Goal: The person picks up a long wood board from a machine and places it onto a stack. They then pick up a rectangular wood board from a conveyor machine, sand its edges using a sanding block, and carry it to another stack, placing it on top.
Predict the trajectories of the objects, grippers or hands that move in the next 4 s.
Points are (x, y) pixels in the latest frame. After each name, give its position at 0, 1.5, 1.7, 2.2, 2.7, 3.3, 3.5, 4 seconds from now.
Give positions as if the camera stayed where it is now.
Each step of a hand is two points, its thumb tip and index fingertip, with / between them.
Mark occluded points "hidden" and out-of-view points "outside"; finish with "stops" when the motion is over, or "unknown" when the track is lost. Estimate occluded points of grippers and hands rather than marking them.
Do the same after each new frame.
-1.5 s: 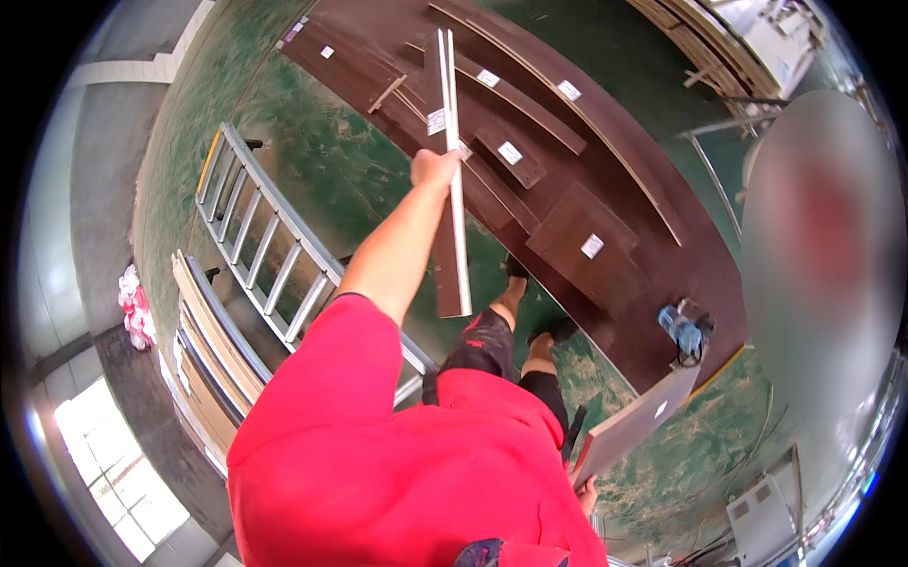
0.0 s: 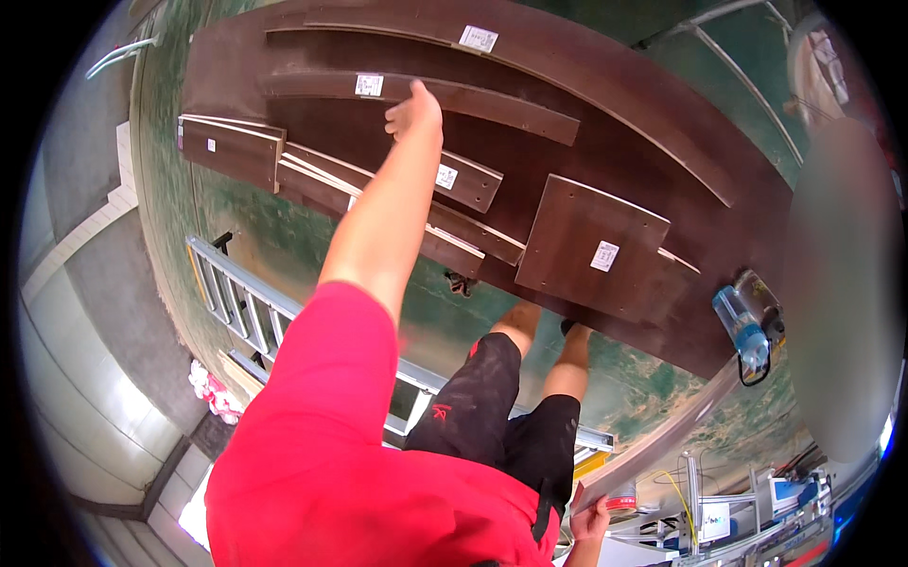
long dark brown grooved board: (667, 439) (669, 474) (694, 495) outside (252, 387) (177, 237) (162, 223) (155, 232)
left hand: (421, 88)/(405, 117) (653, 483)/(628, 465) (644, 512)/(626, 490) outside/(457, 540) (264, 425)/(295, 411) (190, 292)/(214, 285) (175, 276)/(197, 270) (161, 269)/(175, 263)
right hand: (607, 498)/(601, 480) (619, 499)/(610, 483) (626, 517)/(622, 503) (600, 566)/(598, 547) (347, 434)/(354, 416) (187, 229)/(212, 230) (166, 213)/(189, 213) (150, 210)/(169, 198)

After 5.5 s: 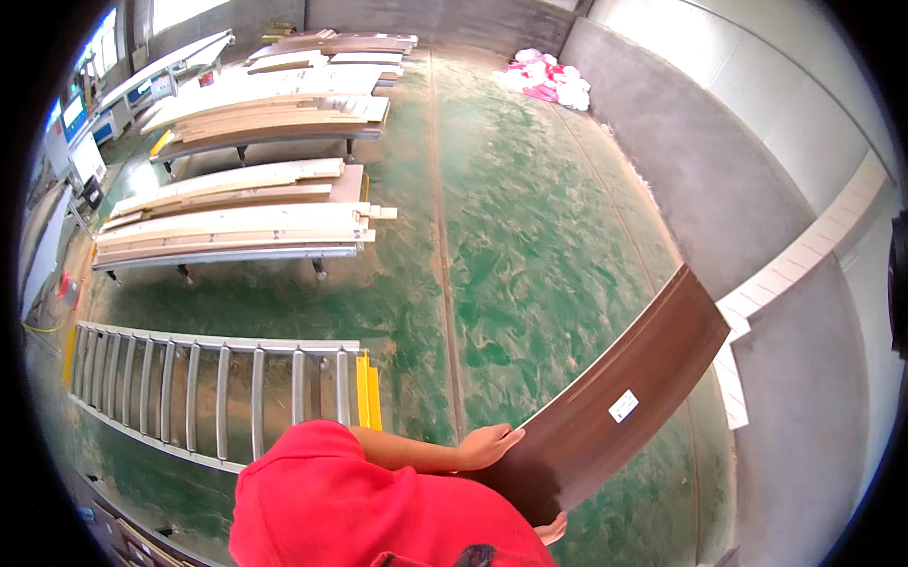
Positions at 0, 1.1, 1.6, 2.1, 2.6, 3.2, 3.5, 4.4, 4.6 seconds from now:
long dark brown grooved board: (610, 414) (544, 107) (502, 67) (488, 47) (475, 34) (462, 22) (462, 17) (445, 13) (445, 12)
left hand: (519, 432)/(505, 442) (517, 134)/(510, 143) (488, 86)/(484, 92) (474, 61)/(470, 66) (462, 43)/(459, 47) (453, 32)/(450, 36) (450, 25)/(447, 28) (440, 19)/(439, 22) (439, 17)/(437, 20)
right hand: (564, 515)/(560, 509) (567, 163)/(560, 165) (526, 101)/(522, 103) (505, 72)/(502, 75) (487, 51)/(484, 52) (474, 36)/(471, 37) (469, 30)/(467, 32) (458, 22)/(455, 23) (456, 20)/(454, 21)

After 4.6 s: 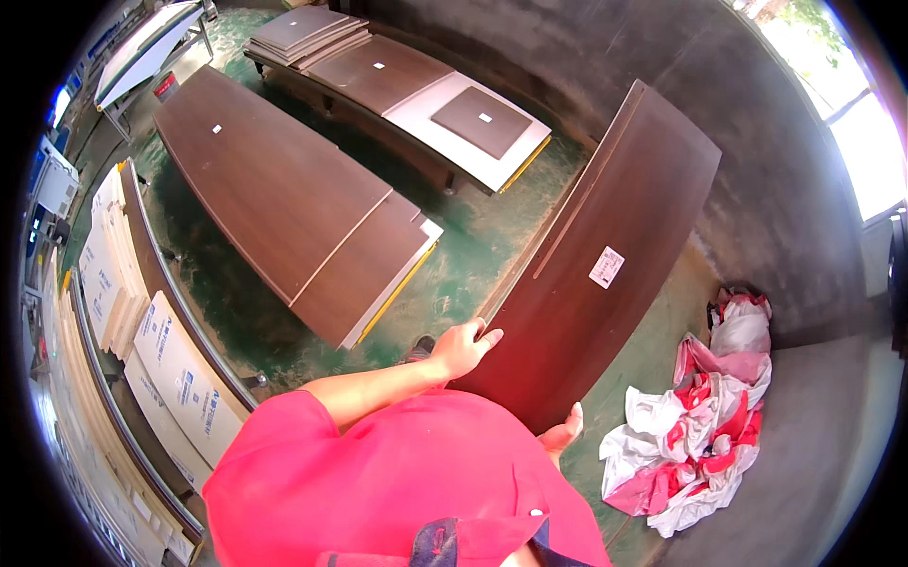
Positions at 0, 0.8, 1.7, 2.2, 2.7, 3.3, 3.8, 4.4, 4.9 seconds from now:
long dark brown grooved board: (593, 269) (528, 170) (462, 94) (410, 86) (364, 76) (363, 86) stops
left hand: (498, 332)/(479, 338) (523, 188)/(521, 209) (464, 97)/(464, 115) (404, 83)/(408, 98) (354, 76)/(358, 84) (361, 82)/(362, 97) (347, 96)/(348, 109) (319, 76)/(318, 85) (292, 76)/(291, 82)
right hand: (580, 404)/(567, 393) (598, 200)/(591, 213) (527, 95)/(523, 110) (461, 69)/(466, 82) (398, 55)/(404, 64) (396, 69)/(405, 75) (417, 92)/(422, 97) (423, 70)/(425, 75) (376, 40)/(376, 44)

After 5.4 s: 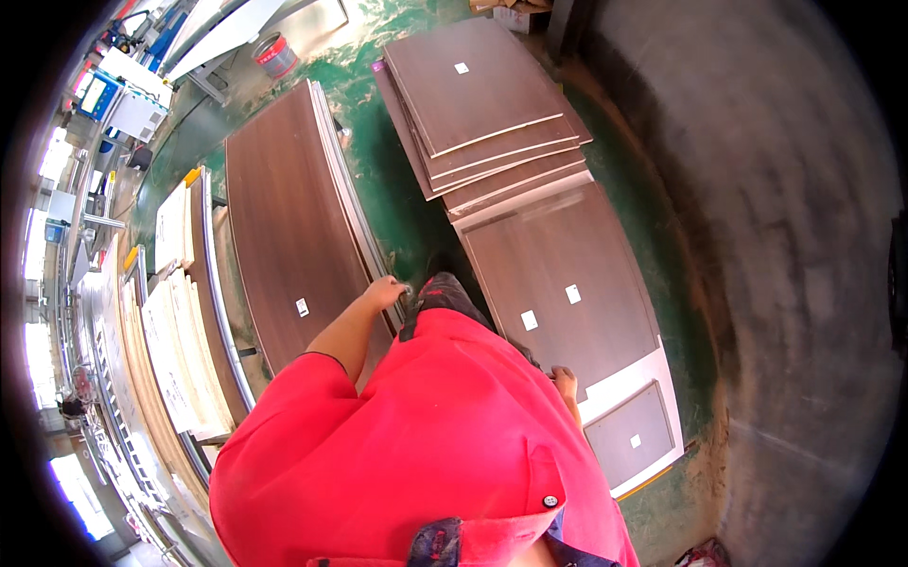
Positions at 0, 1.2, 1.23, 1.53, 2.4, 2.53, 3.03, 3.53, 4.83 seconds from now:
wide brown grooved panel: (468, 81) (468, 81) (468, 81) (477, 107) (471, 105) (469, 103) (470, 104) (469, 103) (461, 100)
left hand: (405, 284)/(398, 288) (424, 145)/(415, 145) (423, 147)/(413, 146) (420, 153)/(407, 154) (388, 122)/(395, 129) (386, 121)/(395, 127) (390, 115)/(396, 123) (387, 112)/(394, 120) (402, 128)/(395, 128)
right hand: (557, 367)/(553, 366) (546, 140)/(555, 143) (553, 136)/(562, 140) (578, 125)/(590, 127) (572, 142)/(580, 145) stops

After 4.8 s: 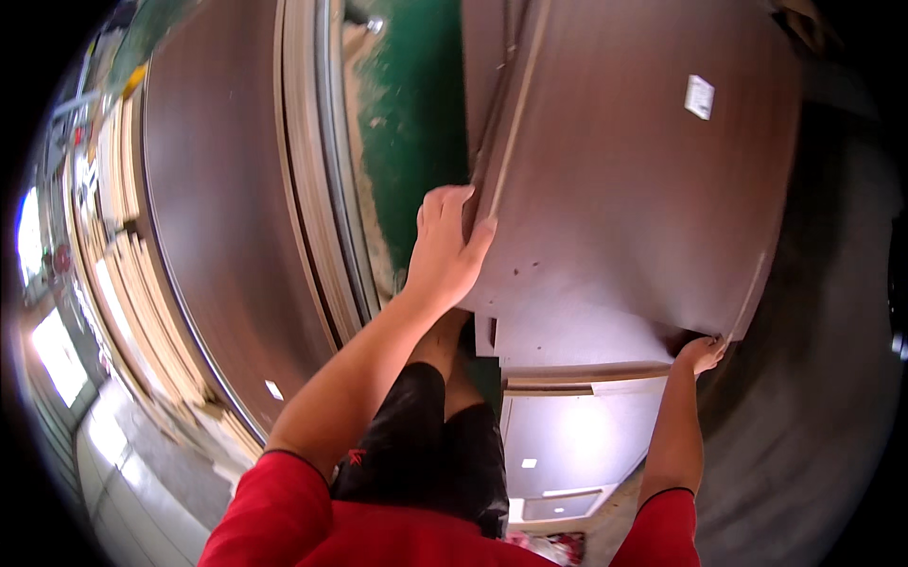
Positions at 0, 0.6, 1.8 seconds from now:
wide brown grooved panel: (645, 149) (685, 167) (633, 273)
left hand: (488, 225)/(467, 193) (501, 224)/(465, 193) (488, 360)/(471, 338)
right hand: (713, 338)/(718, 336) (711, 314)/(719, 311) (582, 400)/(574, 402)

